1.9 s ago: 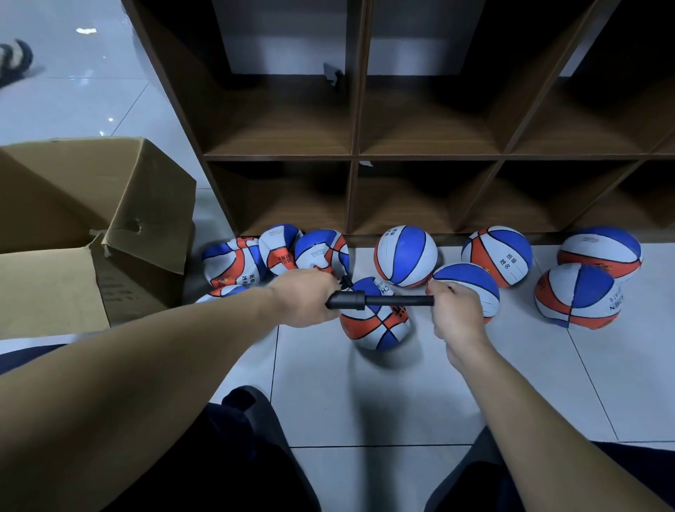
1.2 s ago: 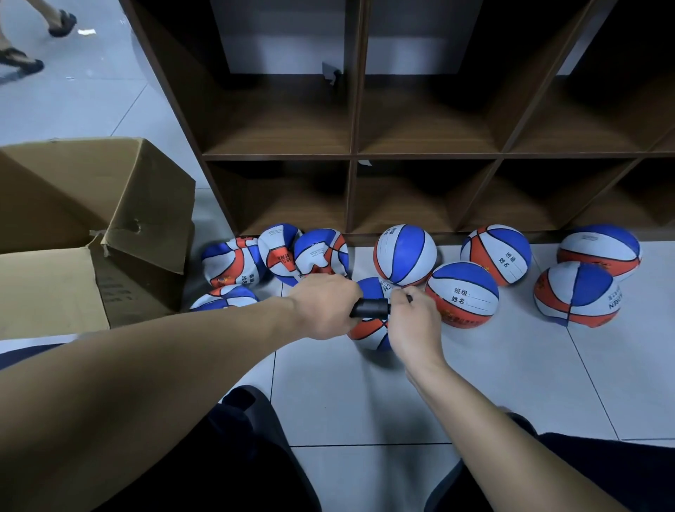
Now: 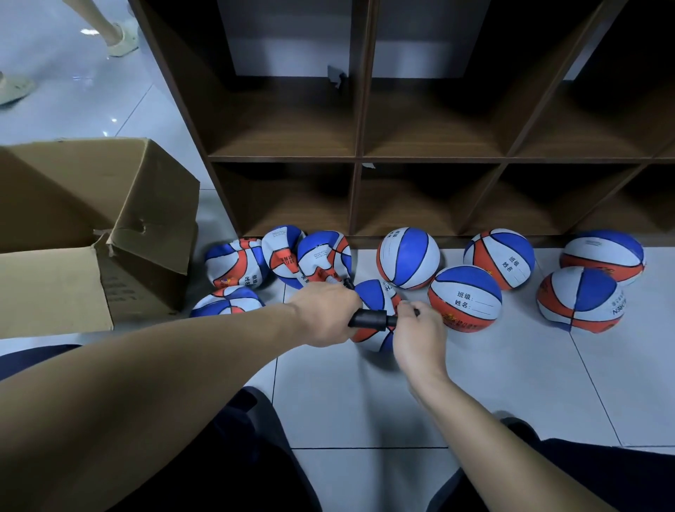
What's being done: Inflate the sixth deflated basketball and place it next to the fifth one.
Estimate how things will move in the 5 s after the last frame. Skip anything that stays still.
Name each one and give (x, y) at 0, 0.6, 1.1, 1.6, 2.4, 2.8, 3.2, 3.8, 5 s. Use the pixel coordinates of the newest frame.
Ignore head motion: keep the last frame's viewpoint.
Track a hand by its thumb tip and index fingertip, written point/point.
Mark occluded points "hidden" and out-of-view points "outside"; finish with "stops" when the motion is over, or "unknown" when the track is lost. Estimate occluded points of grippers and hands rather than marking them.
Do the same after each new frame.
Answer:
black hand pump: (367, 319) (367, 314) (357, 310) (369, 319) (350, 312) (366, 320) (362, 317) (348, 310) (341, 311)
left hand: (349, 319)/(341, 322) (357, 322)/(344, 322) (344, 314)/(332, 318) (357, 324)/(344, 326) (339, 315)/(327, 319) (351, 324)/(340, 326) (352, 324)/(337, 325) (338, 315)/(325, 316) (330, 319)/(318, 318)
right hand: (408, 305)/(400, 321) (405, 300)/(400, 317) (433, 300)/(432, 314) (397, 303)/(391, 318) (428, 300)/(428, 314) (394, 304)/(387, 320) (391, 304)/(388, 320) (435, 299)/(438, 311) (436, 305)/(444, 320)

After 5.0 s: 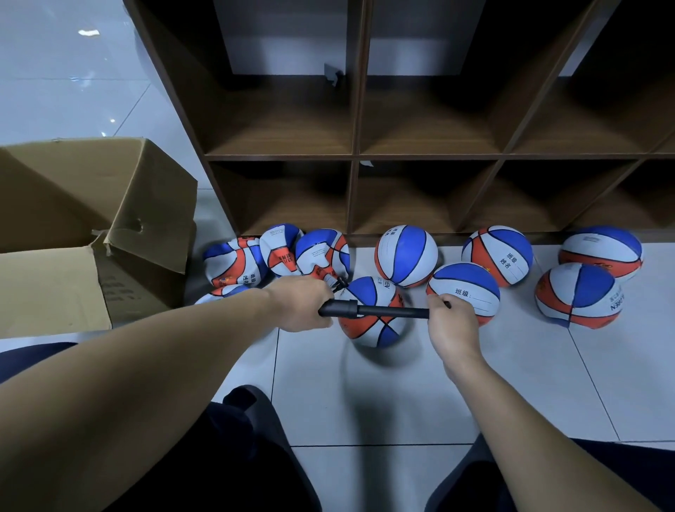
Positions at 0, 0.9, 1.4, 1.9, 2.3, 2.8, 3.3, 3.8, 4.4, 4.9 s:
black hand pump: (339, 308) (362, 320) (340, 307) (367, 314) (367, 311) (355, 306) (364, 312) (344, 299) (362, 309) (361, 303)
left hand: (328, 316)/(316, 315) (359, 324)/(342, 325) (329, 316)/(318, 315) (351, 318)/(342, 320) (356, 316)/(343, 319) (344, 311)/(332, 314) (353, 317)/(341, 319) (339, 308)/(327, 308) (359, 315)/(341, 316) (358, 314)/(340, 314)
right hand: (433, 302)/(441, 316) (393, 306)/(385, 319) (433, 300)/(435, 314) (399, 297)/(392, 313) (399, 298)/(397, 312) (428, 295)/(429, 309) (398, 300)/(393, 315) (431, 285)/(431, 301) (394, 290)/(386, 307) (400, 277)/(393, 300)

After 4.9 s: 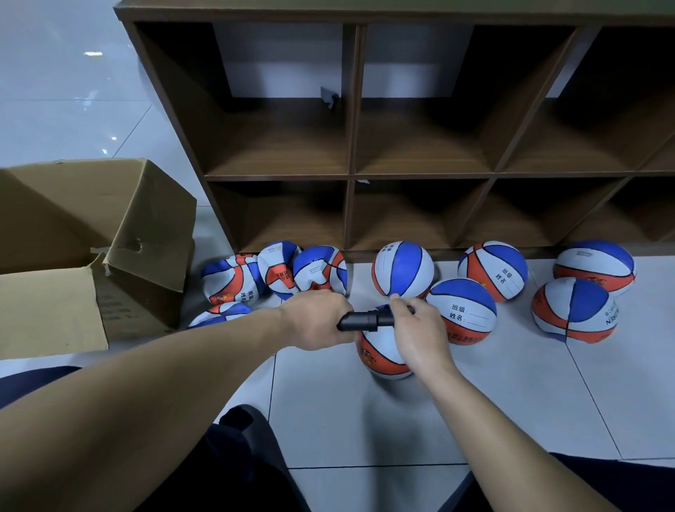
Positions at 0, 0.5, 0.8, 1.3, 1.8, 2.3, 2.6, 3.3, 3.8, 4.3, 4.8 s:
black hand pump: (358, 321) (346, 316) (360, 325) (352, 319) (353, 315) (363, 317) (343, 304) (368, 314) (363, 314) (353, 306) (364, 306)
left hand: (355, 332)/(337, 332) (339, 322)/(324, 327) (349, 330)/(336, 332) (341, 328)/(329, 331) (334, 316)/(328, 319) (350, 318)/(341, 323) (332, 308)/(325, 312) (349, 315)/(343, 320) (349, 316)/(341, 319) (340, 307)/(330, 314) (350, 307)/(343, 313)
right hand: (396, 295)/(389, 318) (422, 300)/(412, 315) (394, 307)/(384, 318) (400, 304)/(397, 322) (415, 307)/(410, 322) (392, 300)/(383, 314) (430, 295)/(442, 308) (397, 298)/(390, 315) (395, 299)/(394, 316) (424, 298)/(425, 312) (388, 282)/(386, 291)

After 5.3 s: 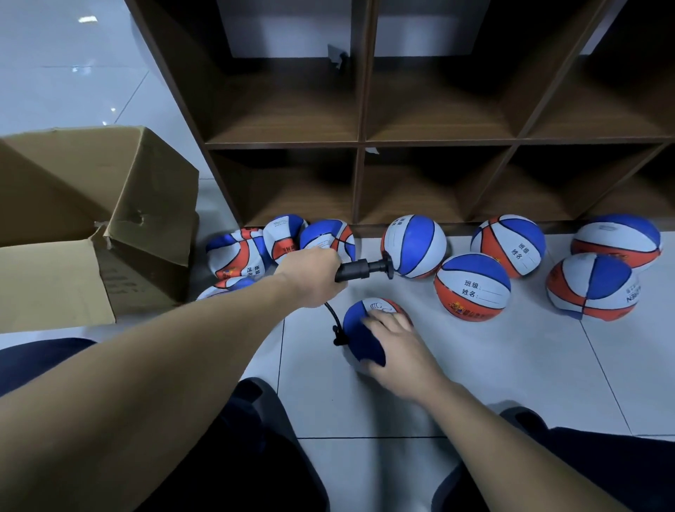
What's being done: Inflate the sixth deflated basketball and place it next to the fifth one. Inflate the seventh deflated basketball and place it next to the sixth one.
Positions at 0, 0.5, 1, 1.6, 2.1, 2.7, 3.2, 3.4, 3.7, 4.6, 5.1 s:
black hand pump: (351, 271) (349, 285) (366, 286) (358, 241) (469, 209) (463, 230) (399, 200) (311, 181) (249, 187) (257, 187) (290, 176)
red, white and blue basketball: (378, 334) (382, 311) (388, 308) (387, 320) (609, 300) (555, 319) (543, 327) stops
deflated red, white and blue basketball: (328, 242) (328, 242) (328, 242) (328, 242) (328, 242) (328, 242) (328, 242) (328, 242) (328, 242) (323, 255) (331, 286)
left hand: (342, 274)/(332, 276) (357, 298)/(341, 308) (370, 305)/(362, 310) (357, 262)/(348, 262) (461, 234)/(443, 235) (457, 249)/(448, 251) (398, 223)/(390, 224) (315, 207)/(301, 207) (252, 212)/(235, 212) (256, 206)/(244, 205) (297, 198)/(284, 204)
right hand: (366, 356)/(365, 320) (366, 347)/(383, 288) (361, 349)/(386, 285) (368, 357)/(385, 291) (575, 335)/(548, 242) (530, 345)/(546, 284) (530, 291)/(524, 250) (475, 262)/(461, 230) (358, 261)/(349, 230) (327, 274)/(318, 238) (313, 271)/(334, 229)

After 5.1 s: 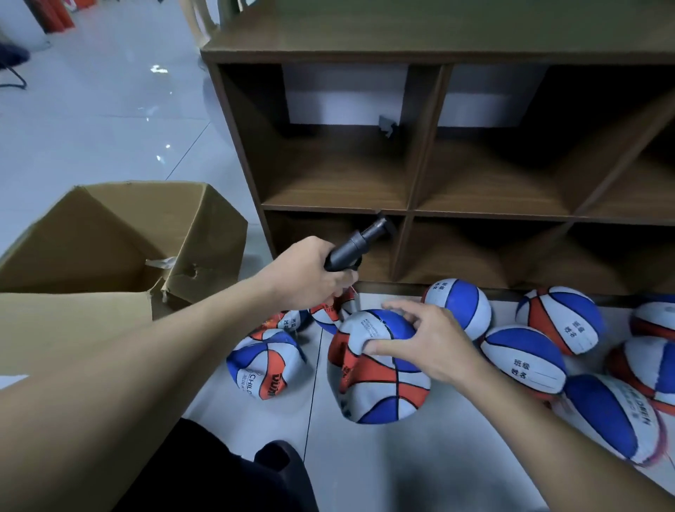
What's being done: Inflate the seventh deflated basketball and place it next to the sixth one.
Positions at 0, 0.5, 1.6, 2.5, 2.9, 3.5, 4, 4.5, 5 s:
black hand pump: (347, 252) (376, 293) (376, 303) (387, 312) (374, 335) (387, 358) (391, 367) (375, 359) (395, 362)
deflated red, white and blue basketball: (380, 366) (399, 410) (400, 440) (405, 457) (413, 452) (446, 498) stops
left hand: (352, 274)/(339, 279) (371, 328)/(365, 328) (364, 335)/(360, 334) (383, 345)/(371, 351) (359, 353)/(355, 349) (372, 370)/(364, 366) (380, 372)/(370, 367) (365, 366)/(358, 363) (383, 362)/(371, 365)
right hand: (364, 351)/(382, 300) (365, 381)/(390, 318) (364, 372)/(389, 325) (368, 364)/(397, 347) (396, 404)/(405, 361) (430, 390)/(428, 377) (430, 349)/(431, 381) (477, 362)/(478, 376) (456, 356)/(467, 381)

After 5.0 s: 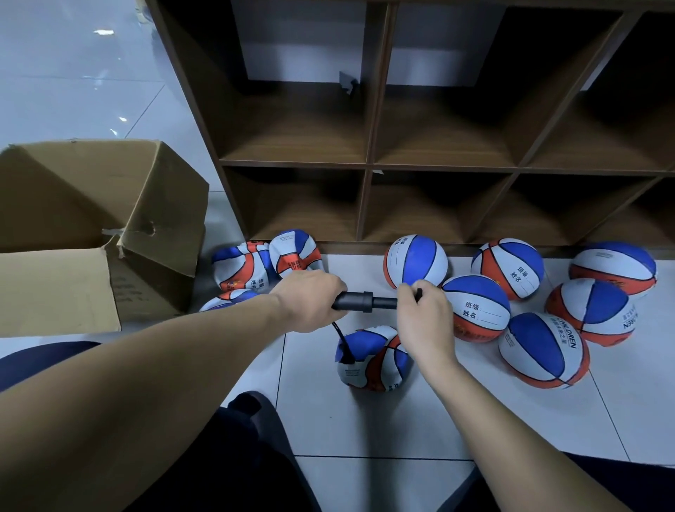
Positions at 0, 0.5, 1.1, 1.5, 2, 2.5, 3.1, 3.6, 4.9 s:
black hand pump: (353, 301) (364, 305) (353, 299) (368, 307) (343, 297) (364, 302) (355, 299) (352, 302) (352, 305)
left hand: (343, 303)/(332, 306) (358, 310)/(344, 311) (335, 299)/(331, 302) (349, 306)/(343, 310) (327, 300)/(324, 302) (347, 303)/(341, 308) (340, 302)/(333, 305) (336, 303)/(331, 306) (341, 307)/(332, 307)
right hand: (408, 291)/(417, 311) (393, 286)/(398, 313) (427, 299)/(432, 314) (400, 293)/(394, 314) (433, 299)/(437, 314) (419, 293)/(417, 312) (416, 291)/(418, 310) (424, 300)/(425, 315) (423, 300)/(428, 316)

